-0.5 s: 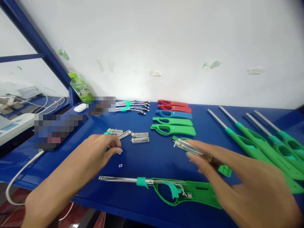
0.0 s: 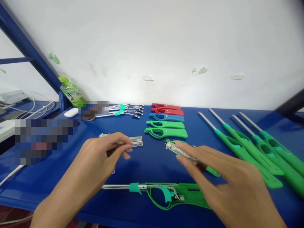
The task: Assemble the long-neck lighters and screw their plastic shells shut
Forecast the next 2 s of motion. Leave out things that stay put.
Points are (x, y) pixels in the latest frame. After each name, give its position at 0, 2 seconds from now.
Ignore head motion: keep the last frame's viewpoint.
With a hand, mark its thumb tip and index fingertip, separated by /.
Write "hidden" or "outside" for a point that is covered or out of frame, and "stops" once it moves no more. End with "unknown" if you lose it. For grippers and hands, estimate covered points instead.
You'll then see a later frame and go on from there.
clear fuel tank: (182, 153) (186, 173)
small metal clip: (131, 149) (167, 176)
left hand: (129, 143)/(132, 148) (166, 161)/(134, 185)
right hand: (185, 160)/(174, 145) (181, 168)/(174, 168)

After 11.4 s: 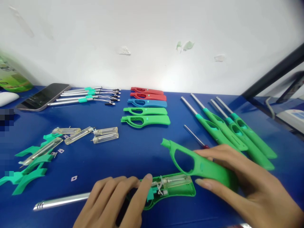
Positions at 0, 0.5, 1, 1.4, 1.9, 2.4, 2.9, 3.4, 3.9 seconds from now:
green plastic shell cover: (200, 166) (164, 191) (161, 191) (162, 189) stops
right hand: (199, 177)/(198, 156) (171, 202)/(165, 181) (168, 196)/(159, 178) (168, 193)/(160, 178) (167, 193)/(161, 179) (166, 192)/(160, 176) (166, 197)/(159, 177) (167, 193)/(158, 175) (178, 192)/(163, 175)

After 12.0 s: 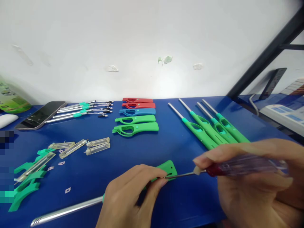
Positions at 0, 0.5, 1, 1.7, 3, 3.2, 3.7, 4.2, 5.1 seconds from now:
green long-neck lighter body: (120, 193) (120, 192) (125, 190) (122, 191) (119, 194) (114, 198) (107, 201) stops
green plastic shell cover: (159, 173) (158, 172) (153, 174) (153, 173) (151, 176) (147, 179) (143, 181) stops
screwdriver with red and clear handle: (215, 170) (210, 169) (206, 165) (199, 159) (195, 158) (189, 160) (176, 163) (174, 168) (173, 163)
left hand: (159, 177)/(167, 179) (160, 178)/(168, 181) (166, 165)/(177, 169) (164, 167)/(172, 166) (161, 179)/(166, 164) (155, 183)/(163, 167) (151, 185)/(160, 168) stops

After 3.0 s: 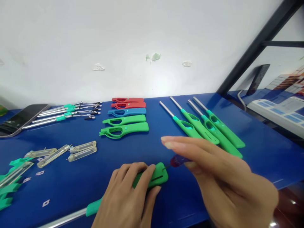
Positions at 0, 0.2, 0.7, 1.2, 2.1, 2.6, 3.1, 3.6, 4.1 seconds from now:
green long-neck lighter body: (102, 203) (97, 208) (90, 211) (90, 211) stops
green plastic shell cover: (139, 180) (135, 183) (131, 186) stops
screwdriver with red and clear handle: (175, 161) (169, 164) (155, 169) (152, 175) (151, 169) (150, 174) (155, 172) (154, 173) (152, 167)
left hand: (150, 182)/(155, 166) (144, 186)/(152, 169) (140, 189)/(149, 170) (140, 189)/(148, 170) (140, 189)/(148, 169) (141, 190)/(149, 170) stops
right hand: (184, 159)/(171, 149) (176, 161)/(162, 151) (155, 168)/(138, 153) (162, 170)/(138, 147) (163, 168)/(141, 164) (159, 177)/(145, 169) (160, 169)/(144, 154) (158, 166)/(147, 161) (158, 165)/(149, 161)

